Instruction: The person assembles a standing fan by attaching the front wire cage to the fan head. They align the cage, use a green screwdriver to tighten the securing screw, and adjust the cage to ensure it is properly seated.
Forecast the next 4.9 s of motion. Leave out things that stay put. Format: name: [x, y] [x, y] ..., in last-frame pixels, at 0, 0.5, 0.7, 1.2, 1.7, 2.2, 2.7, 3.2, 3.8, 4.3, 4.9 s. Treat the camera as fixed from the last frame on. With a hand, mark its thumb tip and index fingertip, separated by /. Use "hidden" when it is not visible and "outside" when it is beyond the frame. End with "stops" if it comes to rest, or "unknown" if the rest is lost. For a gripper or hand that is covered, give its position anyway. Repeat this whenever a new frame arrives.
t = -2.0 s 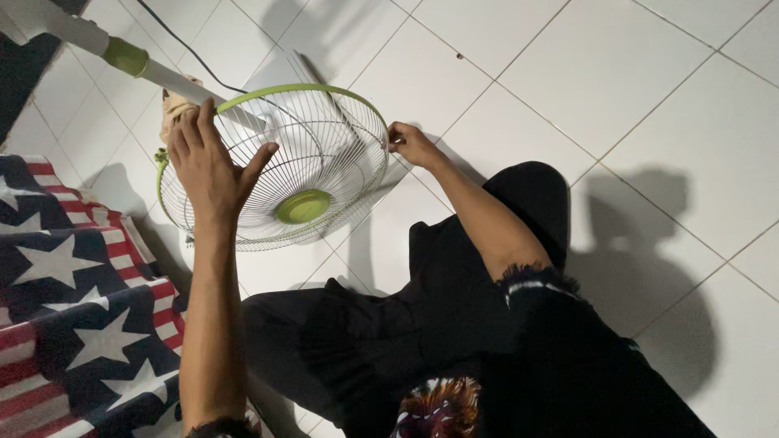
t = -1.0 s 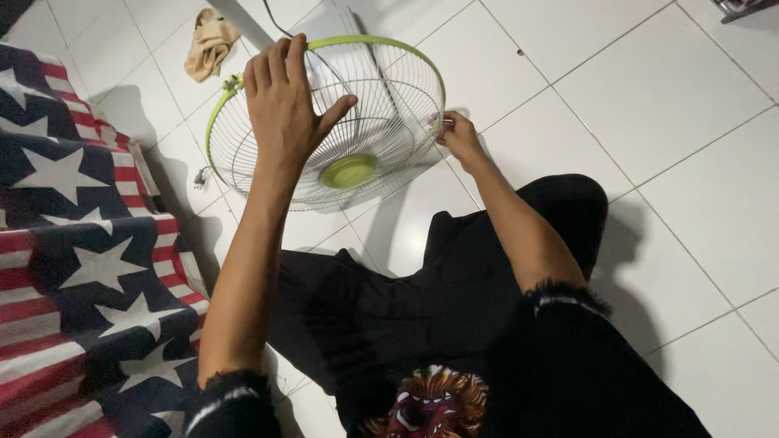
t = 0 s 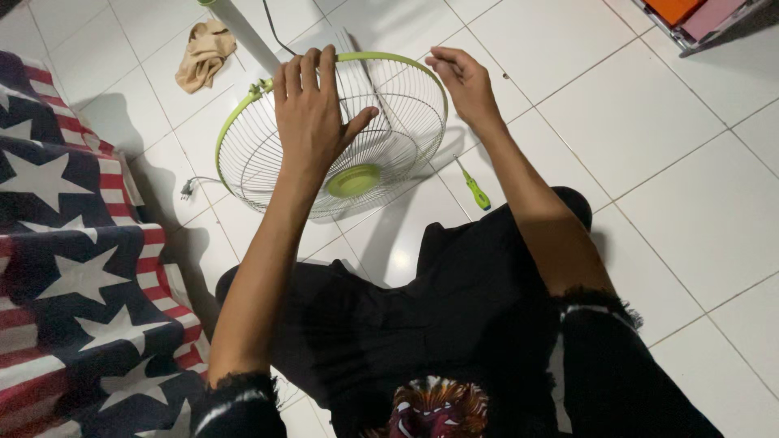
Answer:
green-rimmed front wire cage: [336, 136] [341, 144] [339, 144] [349, 145] [354, 146] [352, 145] [345, 142] [344, 143] [345, 146] stops
green screwdriver: [473, 186] [473, 186] [473, 186] [473, 186] [473, 186] [473, 186] [473, 186] [480, 150] [334, 83] [343, 89] [345, 83]
left hand: [379, 111]/[324, 49] [389, 121]/[338, 48] [380, 111]/[324, 38] [282, 92]/[288, 100] [293, 93]/[294, 101] [305, 92]/[295, 93] [302, 86]/[292, 79] [308, 87]/[300, 80] [311, 91]/[303, 87] [314, 95]/[306, 91] [317, 96]/[310, 93]
right hand: [440, 68]/[433, 54] [393, 68]/[391, 75] [394, 69]/[394, 79] [418, 77]/[421, 88] [427, 77]/[426, 83] [429, 75]/[428, 78] [487, 127]/[491, 128] [490, 159]/[497, 156] [400, 77]/[394, 58] [402, 83]/[395, 68] [404, 76]/[399, 54]

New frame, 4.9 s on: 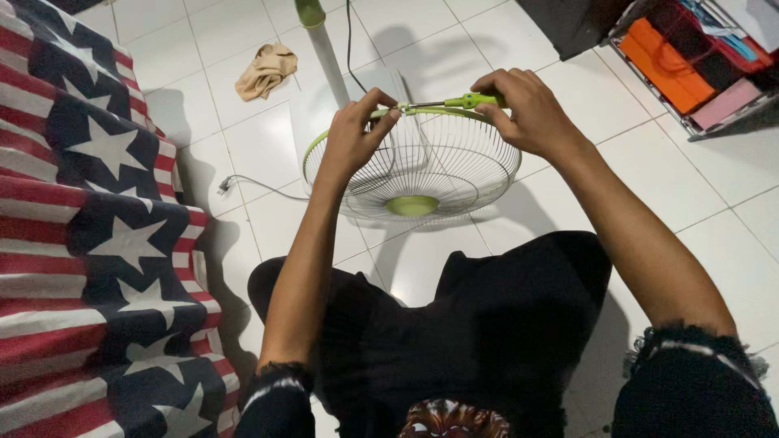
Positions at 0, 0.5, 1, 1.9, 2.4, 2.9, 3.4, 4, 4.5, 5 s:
green screwdriver: [458, 102] [459, 102] [463, 107] [461, 109] [459, 110] [458, 110] [465, 107] [479, 95] [476, 94] [485, 88]
left hand: [399, 114]/[390, 110] [400, 113]/[392, 110] [401, 114]/[393, 110] [400, 116]/[390, 111] [400, 117]/[390, 112] [400, 116]/[390, 111] [399, 113]/[390, 109] [394, 113]/[379, 111] [388, 113]/[369, 111] [315, 125]/[318, 147]
right hand: [479, 110]/[478, 90] [474, 112]/[476, 100] [470, 116]/[480, 104] [467, 126]/[476, 99] [464, 121]/[475, 105] [462, 122]/[474, 108] [462, 147]/[474, 108] [471, 113]/[478, 115] [471, 114]/[479, 123] [478, 108]/[484, 116]

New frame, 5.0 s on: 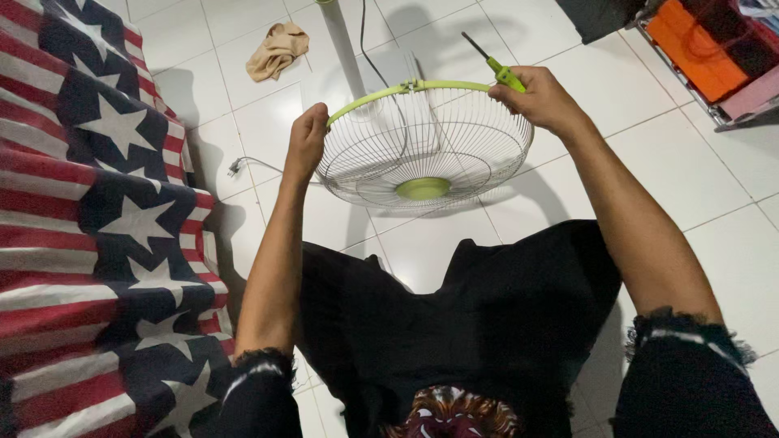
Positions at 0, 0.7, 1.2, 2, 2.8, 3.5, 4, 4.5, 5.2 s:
green-rimmed front wire cage: [422, 147] [419, 136] [409, 59] outside hidden hidden hidden hidden hidden
green screwdriver: [497, 66] [514, 53] outside outside hidden hidden hidden hidden hidden
left hand: [322, 105]/[325, 128] [309, 99]/[315, 126] [269, 9]/[288, 45] outside unknown
right hand: [490, 90]/[497, 99] [501, 67]/[505, 89] outside outside unknown

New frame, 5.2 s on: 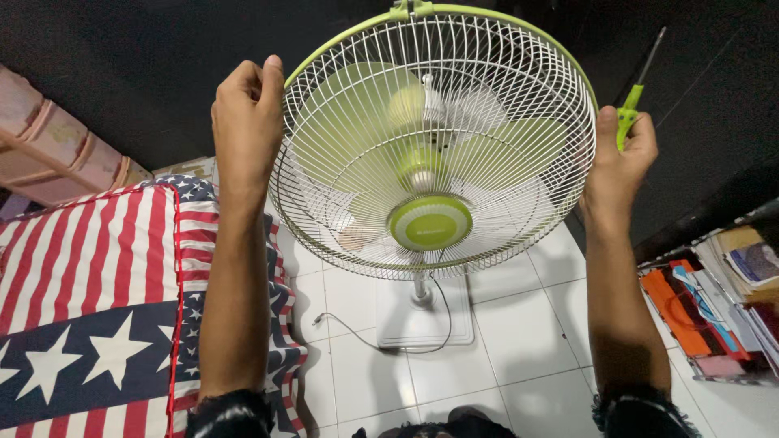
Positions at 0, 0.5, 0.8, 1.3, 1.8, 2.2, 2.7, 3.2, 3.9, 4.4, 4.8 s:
green-rimmed front wire cage: [432, 146] [430, 138] [431, 137] [436, 140] [439, 146] [435, 144] [435, 145] [432, 144] [405, 157] [420, 172] [422, 169]
green screwdriver: [633, 97] [637, 106] [638, 105] [646, 103] [647, 106] [626, 98] [625, 93] [620, 92] [610, 128] [630, 163] [621, 176]
left hand: [271, 58]/[273, 101] [266, 56]/[269, 101] [269, 53]/[275, 101] [268, 62]/[269, 109] [274, 75]/[273, 110] [288, 84]/[290, 92] [289, 85]/[290, 97] [289, 85]/[291, 100] [249, 117]/[239, 120] [245, 193]/[247, 183] [252, 238]/[262, 214]
right hand: [609, 110]/[604, 128] [612, 116]/[608, 132] [612, 115]/[606, 136] [618, 113]/[615, 131] [620, 117]/[615, 136] [609, 111]/[595, 133] [608, 102]/[599, 125] [607, 108]/[595, 120] [589, 145]/[578, 137] [609, 172]/[600, 162] [603, 183]/[591, 174]

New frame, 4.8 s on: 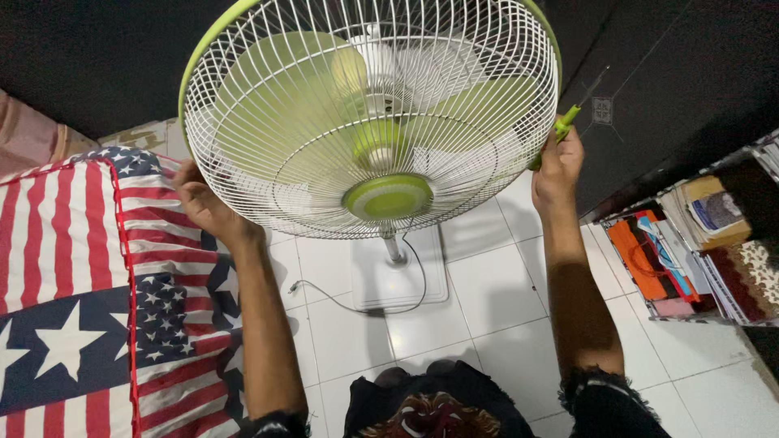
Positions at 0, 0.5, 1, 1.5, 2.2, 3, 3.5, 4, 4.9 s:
green-rimmed front wire cage: [371, 112] [380, 108] [372, 113] [374, 106] [369, 96] [387, 101] [408, 116] [410, 120] [399, 121]
green screwdriver: [567, 119] [550, 148] [485, 211] [473, 212] [457, 204] [457, 208] [565, 178] [617, 121] [599, 124]
left hand: [191, 186]/[203, 163] [267, 209]/[258, 195] [325, 229]/[314, 218] [381, 235]/[381, 221] [419, 215]/[410, 201] [394, 227]/[375, 210] [229, 206]/[225, 189] [223, 185]/[224, 169] [222, 184]/[221, 174]
right hand: [551, 127]/[540, 118] [524, 159]/[524, 145] [482, 200]/[485, 188] [471, 200]/[473, 194] [457, 195]/[460, 180] [463, 192]/[462, 183] [543, 176]/[545, 174] [581, 115]/[579, 102] [571, 129]/[566, 121]

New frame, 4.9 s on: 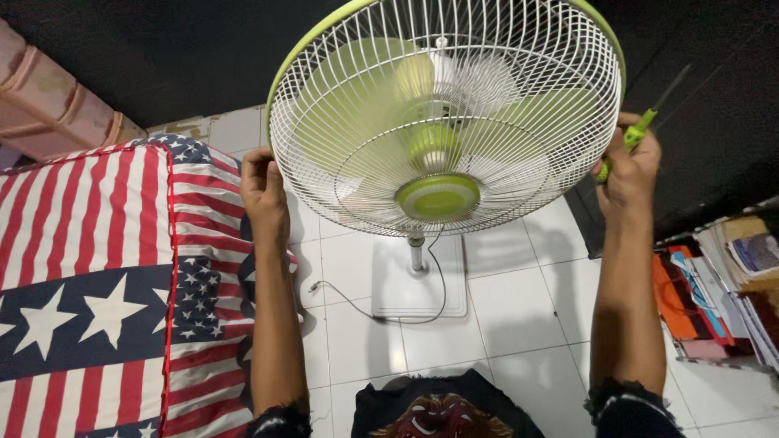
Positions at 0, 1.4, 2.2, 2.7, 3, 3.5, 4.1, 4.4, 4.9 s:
green-rimmed front wire cage: [444, 112] [440, 113] [461, 105] [478, 45] [487, 51] [442, 134] [427, 156] [421, 159] [372, 171]
green screwdriver: [640, 125] [601, 172] [626, 128] [751, 40] [670, 91] [599, 230] [461, 321] [391, 303] [358, 297]
standing fan with green blades: [433, 147] [433, 147] [444, 126] [482, 65] [495, 9] [467, 79] [461, 152] [433, 178] [359, 206]
left hand: [276, 162]/[275, 152] [298, 188]/[287, 175] [318, 148]/[299, 116] [338, 51]/[275, 14] outside [311, 14]/[314, 24] outside [436, 57]/[460, 17] [419, 103]/[428, 45]
right hand: [612, 129]/[607, 122] [579, 166]/[576, 158] [615, 124]/[598, 116] [702, 63]/[684, 12] [622, 127]/[637, 55] [542, 244]/[594, 184] [422, 297]/[501, 283] [373, 285]/[437, 276] [338, 291]/[399, 270]

